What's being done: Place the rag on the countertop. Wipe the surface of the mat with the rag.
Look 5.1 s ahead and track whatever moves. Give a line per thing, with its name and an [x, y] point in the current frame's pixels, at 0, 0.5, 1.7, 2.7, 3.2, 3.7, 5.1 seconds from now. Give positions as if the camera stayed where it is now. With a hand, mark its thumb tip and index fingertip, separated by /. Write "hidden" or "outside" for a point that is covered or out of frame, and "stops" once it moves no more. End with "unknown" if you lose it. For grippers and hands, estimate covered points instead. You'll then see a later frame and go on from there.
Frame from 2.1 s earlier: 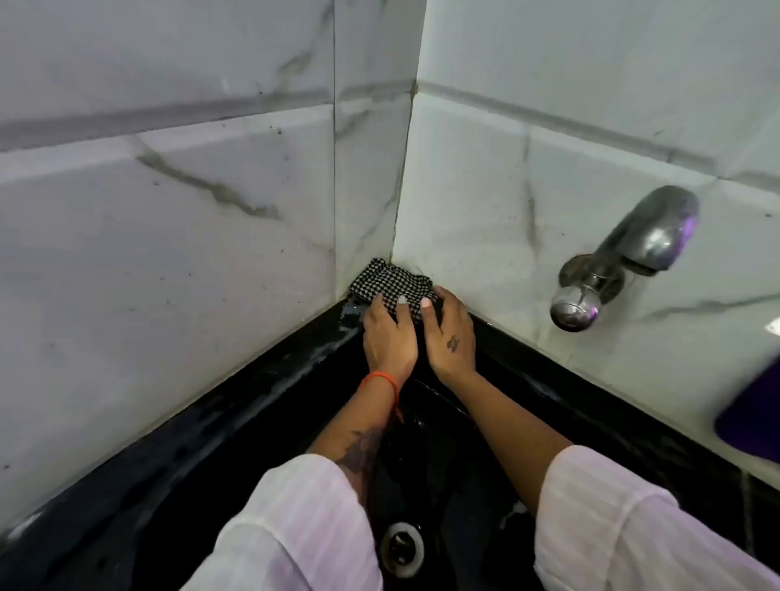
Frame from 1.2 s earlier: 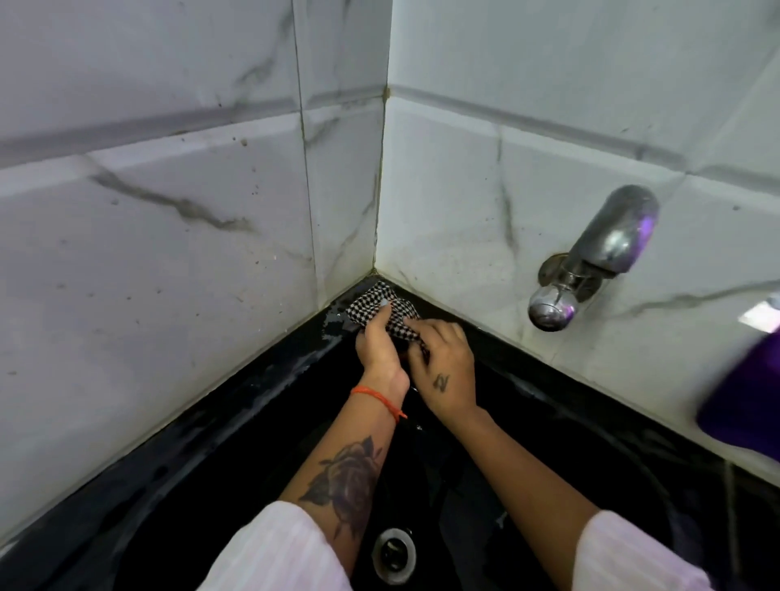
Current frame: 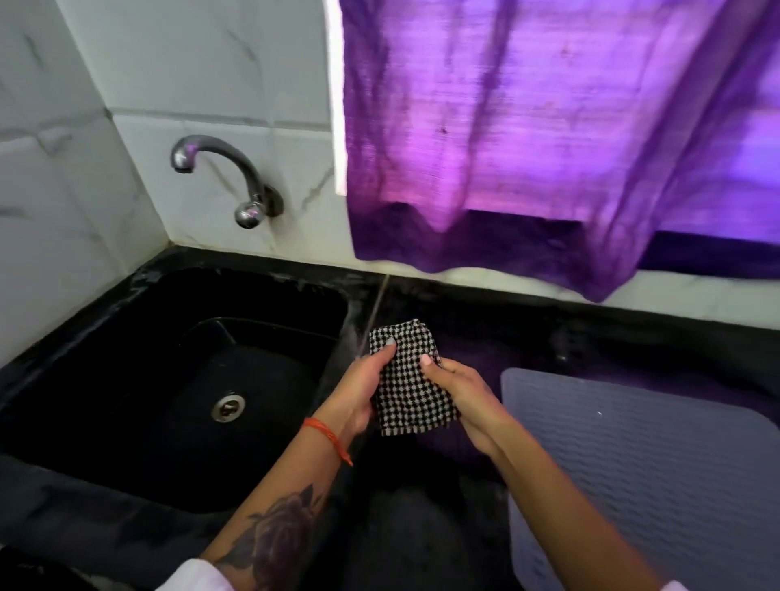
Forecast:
black-and-white checkered rag: [411, 379] [591, 468] [722, 475] outside [709, 437] [739, 432] [689, 402]
left hand: [395, 345]/[410, 355] [560, 425]/[572, 429] [517, 438]/[495, 409] [516, 436]/[489, 404] stops
right hand: [419, 358]/[406, 362] [600, 450]/[585, 435] [718, 471]/[713, 450] outside [737, 453]/[717, 417] [746, 459]/[731, 420] [713, 422]/[674, 389]

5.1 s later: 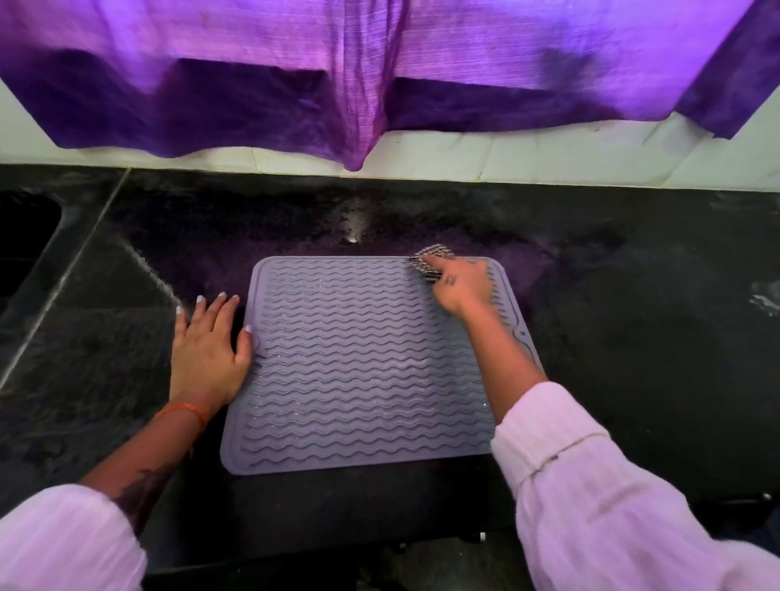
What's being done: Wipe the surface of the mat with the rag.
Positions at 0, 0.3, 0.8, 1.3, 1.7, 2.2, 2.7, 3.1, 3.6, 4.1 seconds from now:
black-and-white checkered rag: [433, 262] [477, 269] [389, 272] [387, 269] [405, 270] [371, 267] [299, 283] [344, 275] [380, 264] [313, 280]
right hand: [448, 276]/[423, 253] [483, 287]/[478, 258] [403, 271]/[386, 245] [372, 291]/[380, 260] [399, 285]/[409, 260] [374, 267]/[370, 244] [306, 291]/[296, 261] [334, 295]/[356, 279] [378, 274]/[391, 268] [304, 305]/[328, 296]

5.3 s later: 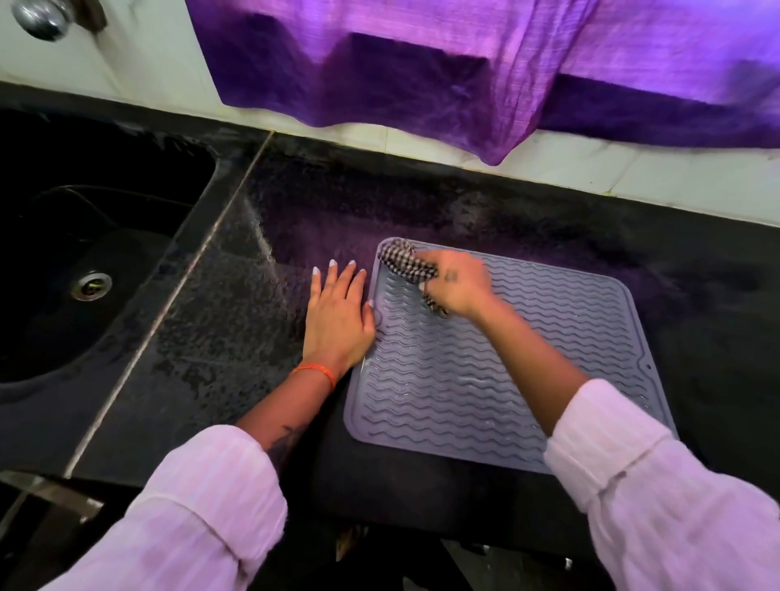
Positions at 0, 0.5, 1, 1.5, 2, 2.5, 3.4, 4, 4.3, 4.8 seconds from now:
black-and-white checkered rag: [409, 267] [398, 259] [402, 245] [397, 252] [382, 274] [379, 297] [392, 255] [376, 283] [379, 291] [376, 322]
left hand: [368, 296]/[359, 264] [368, 295]/[362, 262] [370, 304]/[338, 271] [377, 308]/[338, 271] [372, 313]/[343, 272] [366, 314]/[343, 269] [371, 314]/[342, 270] [370, 315]/[342, 270] [367, 315]/[343, 271] [339, 291]/[342, 274]
right hand: [428, 278]/[414, 247] [426, 272]/[403, 244] [420, 269]/[405, 235] [416, 268]/[399, 237] [413, 297]/[386, 260] [414, 315]/[380, 284] [398, 263]/[413, 252] [407, 293]/[387, 262] [411, 297]/[388, 270] [410, 333]/[366, 296]

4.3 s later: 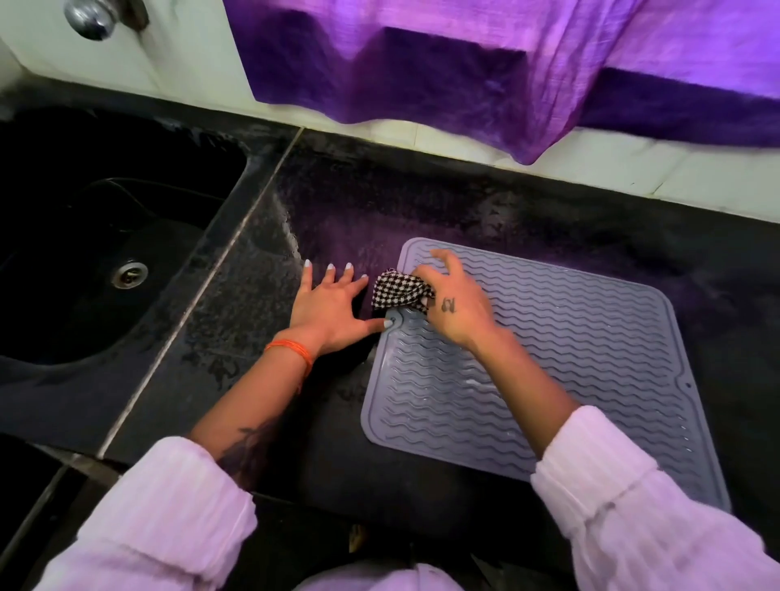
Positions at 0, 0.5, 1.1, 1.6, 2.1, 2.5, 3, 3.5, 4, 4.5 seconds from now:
black-and-white checkered rag: [402, 291] [398, 324] [415, 329] [407, 348] [466, 321] [396, 331] [384, 353] [374, 388] [423, 380] [389, 358]
left hand: [389, 316]/[367, 269] [362, 290]/[366, 272] [380, 299]/[367, 273] [389, 311]/[366, 272] [390, 313]/[367, 272] [378, 310]/[366, 271] stops
right hand: [435, 300]/[412, 270] [432, 336]/[389, 297] [444, 350]/[413, 302] [436, 368]/[396, 325] [464, 324]/[471, 310] [402, 349]/[407, 302] [404, 359]/[384, 328] [404, 399]/[369, 369] [419, 380]/[414, 337] [385, 354]/[401, 326]

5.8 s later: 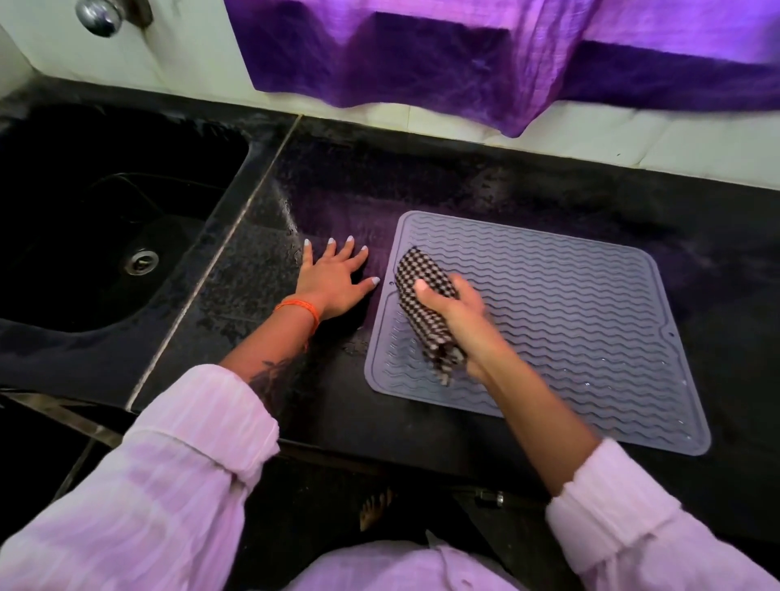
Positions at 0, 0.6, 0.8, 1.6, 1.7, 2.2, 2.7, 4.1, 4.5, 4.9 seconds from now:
black-and-white checkered rag: [425, 310] [376, 351] [382, 371] [451, 345] [455, 351] [507, 356] [567, 363] [619, 354] [628, 354] [685, 381]
left hand: [377, 275]/[365, 242] [375, 275]/[365, 242] [375, 275]/[365, 243] [437, 263]/[435, 240] [437, 269]/[433, 248] [452, 287]/[437, 254] stops
right hand: [416, 281]/[420, 282] [364, 346]/[381, 320] [365, 367]/[381, 341] [444, 341]/[455, 318] [451, 350]/[464, 324] [507, 353]/[516, 324] [578, 373]/[584, 338] [602, 363]/[635, 348] [621, 366]/[644, 347] [694, 364]/[708, 362]

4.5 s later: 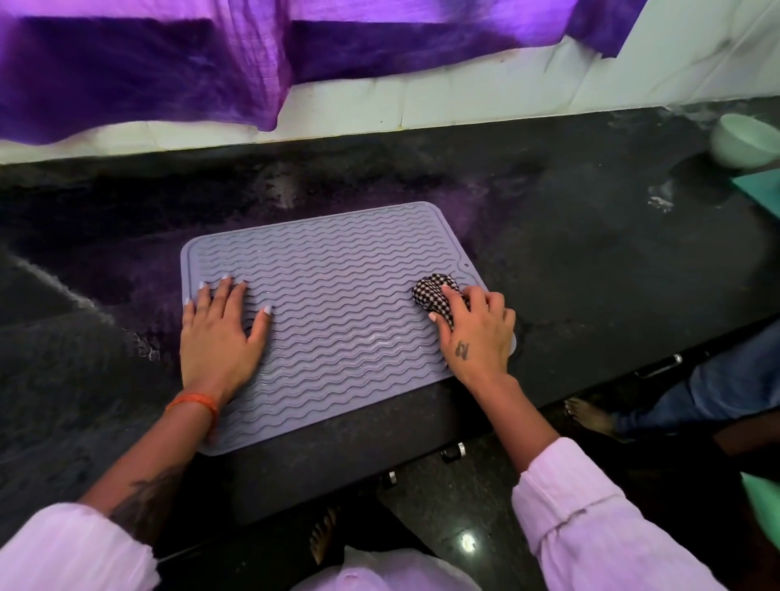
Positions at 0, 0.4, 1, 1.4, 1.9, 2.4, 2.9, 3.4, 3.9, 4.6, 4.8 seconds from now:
black-and-white checkered rag: [439, 299] [483, 301] [446, 300] [539, 289] [505, 293] [498, 294] [480, 291] [487, 278] [444, 294] [472, 291] [441, 300]
left hand: [268, 306]/[240, 280] [267, 307]/[239, 280] [267, 306]/[239, 279] [269, 306]/[240, 280] [287, 296]/[248, 278] [298, 301]/[271, 275] stops
right hand: [436, 311]/[448, 287] [483, 286]/[493, 279] [448, 316]/[451, 298] [547, 279]/[532, 270] [500, 296]/[515, 269] [495, 289]/[504, 268] [471, 301]/[498, 292] [491, 270]/[487, 269] [443, 307]/[455, 296] [473, 303]/[489, 291] [440, 309]/[453, 291]

